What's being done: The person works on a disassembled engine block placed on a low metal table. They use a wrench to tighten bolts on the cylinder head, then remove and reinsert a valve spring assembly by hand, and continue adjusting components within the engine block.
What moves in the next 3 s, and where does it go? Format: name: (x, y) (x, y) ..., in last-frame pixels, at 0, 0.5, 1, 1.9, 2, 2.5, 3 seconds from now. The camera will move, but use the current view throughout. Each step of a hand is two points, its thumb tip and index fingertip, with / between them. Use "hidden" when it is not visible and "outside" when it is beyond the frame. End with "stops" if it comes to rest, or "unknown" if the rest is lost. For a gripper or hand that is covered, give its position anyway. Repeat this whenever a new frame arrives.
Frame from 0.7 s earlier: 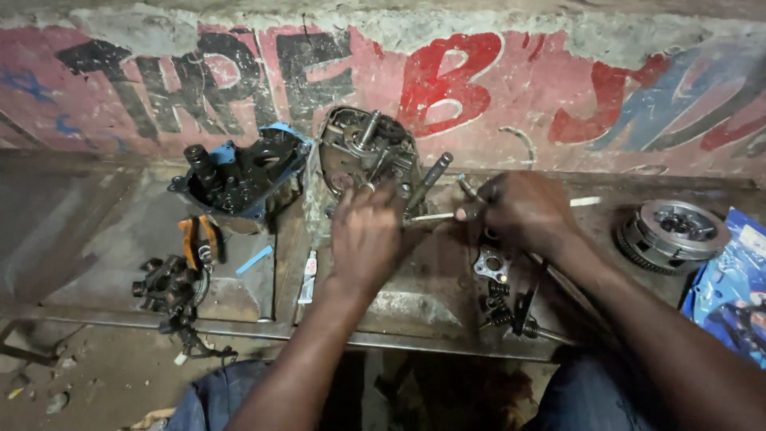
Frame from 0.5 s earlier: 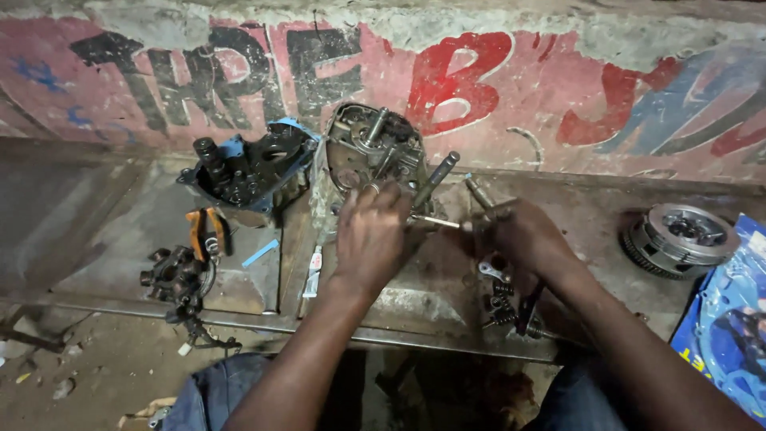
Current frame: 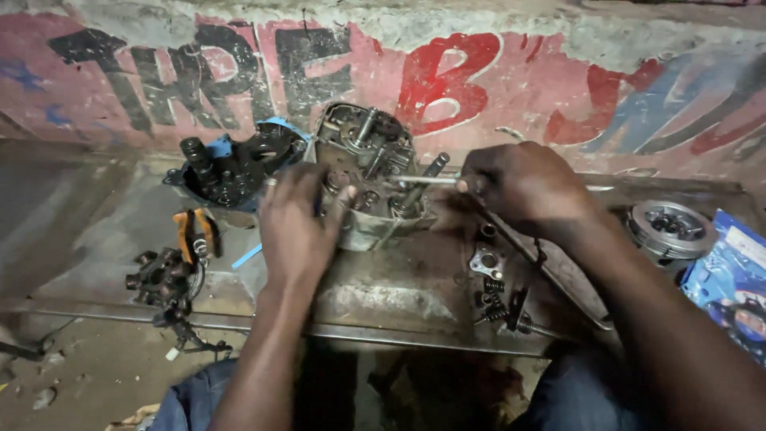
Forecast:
long thin metal rod tool: (464, 182) (502, 182) (495, 196) (434, 129) (440, 128) (452, 126) (452, 134)
left hand: (356, 195)/(331, 171) (336, 160)/(302, 175) (346, 181)/(316, 184) (331, 182)/(305, 185) (330, 180)/(306, 184) (392, 235)/(379, 209) (399, 223)/(381, 220)
right hand: (482, 190)/(467, 186) (480, 207)/(486, 207) (471, 213)/(471, 213) (416, 183)/(425, 181) (431, 179)/(446, 181) (443, 171)/(465, 179) (436, 170)/(464, 185)

